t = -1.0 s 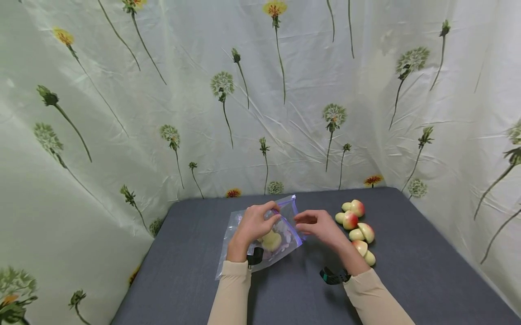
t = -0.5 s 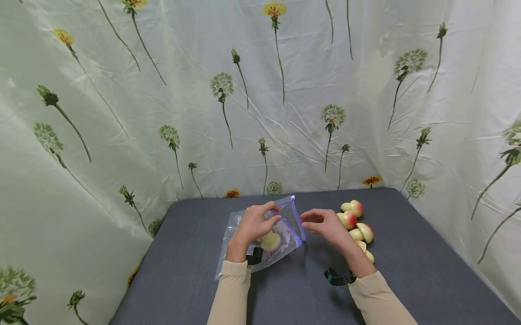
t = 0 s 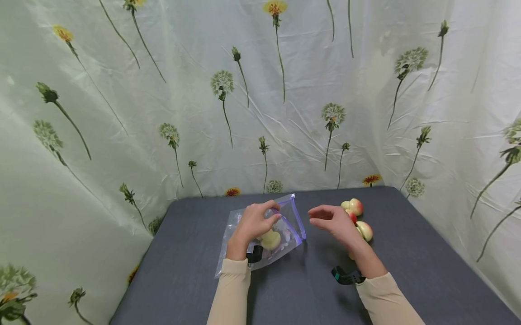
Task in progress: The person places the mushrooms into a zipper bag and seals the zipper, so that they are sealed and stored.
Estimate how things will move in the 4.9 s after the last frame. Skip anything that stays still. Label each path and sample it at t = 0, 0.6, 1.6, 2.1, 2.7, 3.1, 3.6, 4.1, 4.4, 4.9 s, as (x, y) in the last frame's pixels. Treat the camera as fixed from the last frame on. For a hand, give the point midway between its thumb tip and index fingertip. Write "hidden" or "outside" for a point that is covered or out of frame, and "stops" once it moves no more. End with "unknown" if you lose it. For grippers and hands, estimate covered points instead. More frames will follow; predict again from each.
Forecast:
right hand: (308, 218) (319, 217) (340, 224) (347, 228) (356, 234) (360, 239) (360, 245) (360, 248) (359, 250) (358, 254)

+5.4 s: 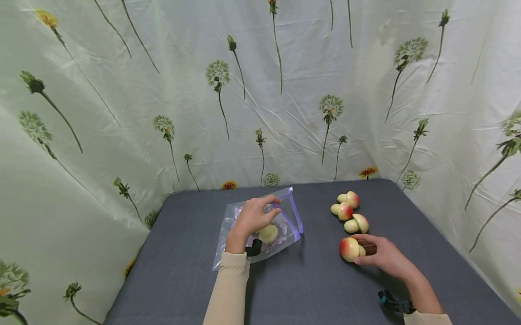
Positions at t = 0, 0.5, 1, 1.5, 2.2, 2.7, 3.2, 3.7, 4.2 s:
cream toy mushroom with red-tipped cap: (352, 250) (350, 250) (348, 248) (347, 246) (345, 246) (346, 244) (345, 243) (344, 240) (344, 237)
right hand: (352, 250) (352, 252) (351, 252) (348, 248) (346, 244) (347, 243) (347, 241) (346, 239) (346, 235)

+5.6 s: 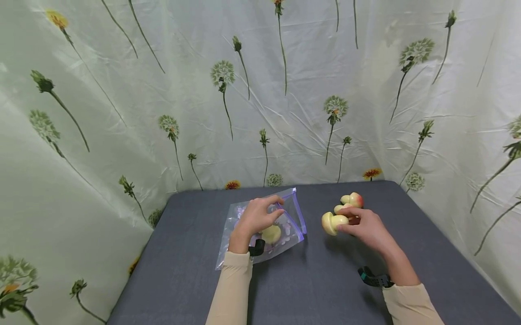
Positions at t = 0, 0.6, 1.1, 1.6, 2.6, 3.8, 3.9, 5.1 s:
cream toy mushroom with red-tipped cap: (333, 223) (323, 219) (316, 215) (309, 215) (295, 219) (284, 227) (284, 227) (280, 241)
right hand: (336, 220) (325, 218) (317, 215) (309, 214) (293, 217) (284, 224) (284, 225) (285, 234)

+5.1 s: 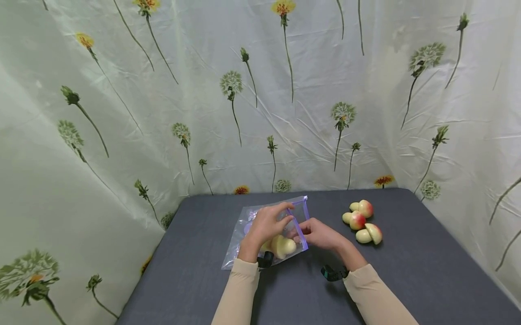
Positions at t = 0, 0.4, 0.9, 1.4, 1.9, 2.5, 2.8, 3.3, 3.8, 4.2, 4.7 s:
right hand: (290, 240) (291, 236) (295, 230) (303, 227) (314, 224) (330, 223) (336, 221) (346, 222) (353, 226) (356, 231) (356, 233)

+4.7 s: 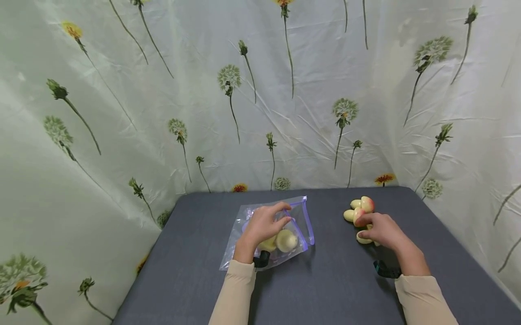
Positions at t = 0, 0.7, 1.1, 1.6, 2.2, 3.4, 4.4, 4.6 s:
cream toy mushroom with red-tipped cap: (365, 237) (365, 239) (365, 240) (365, 239) (368, 241) (359, 239) (345, 228) (343, 227)
right hand: (357, 233) (358, 242) (359, 244) (360, 243) (361, 242) (351, 236) (343, 223) (341, 223)

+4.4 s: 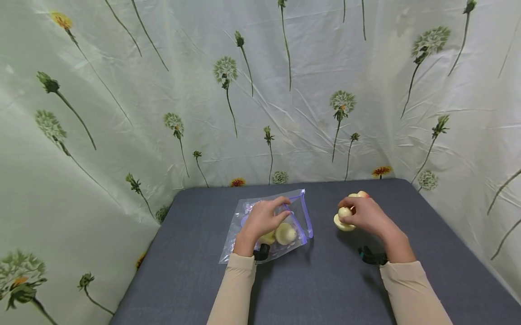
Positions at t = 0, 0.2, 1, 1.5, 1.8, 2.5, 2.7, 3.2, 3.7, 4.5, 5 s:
cream toy mushroom with red-tipped cap: (345, 218) (343, 218) (324, 218) (318, 218) (313, 218) (300, 218) (297, 219) (293, 222) (289, 226) (281, 238) (281, 238)
right hand: (341, 215) (339, 215) (321, 214) (314, 215) (311, 215) (299, 216) (297, 216) (294, 218) (292, 221) (285, 231) (286, 233)

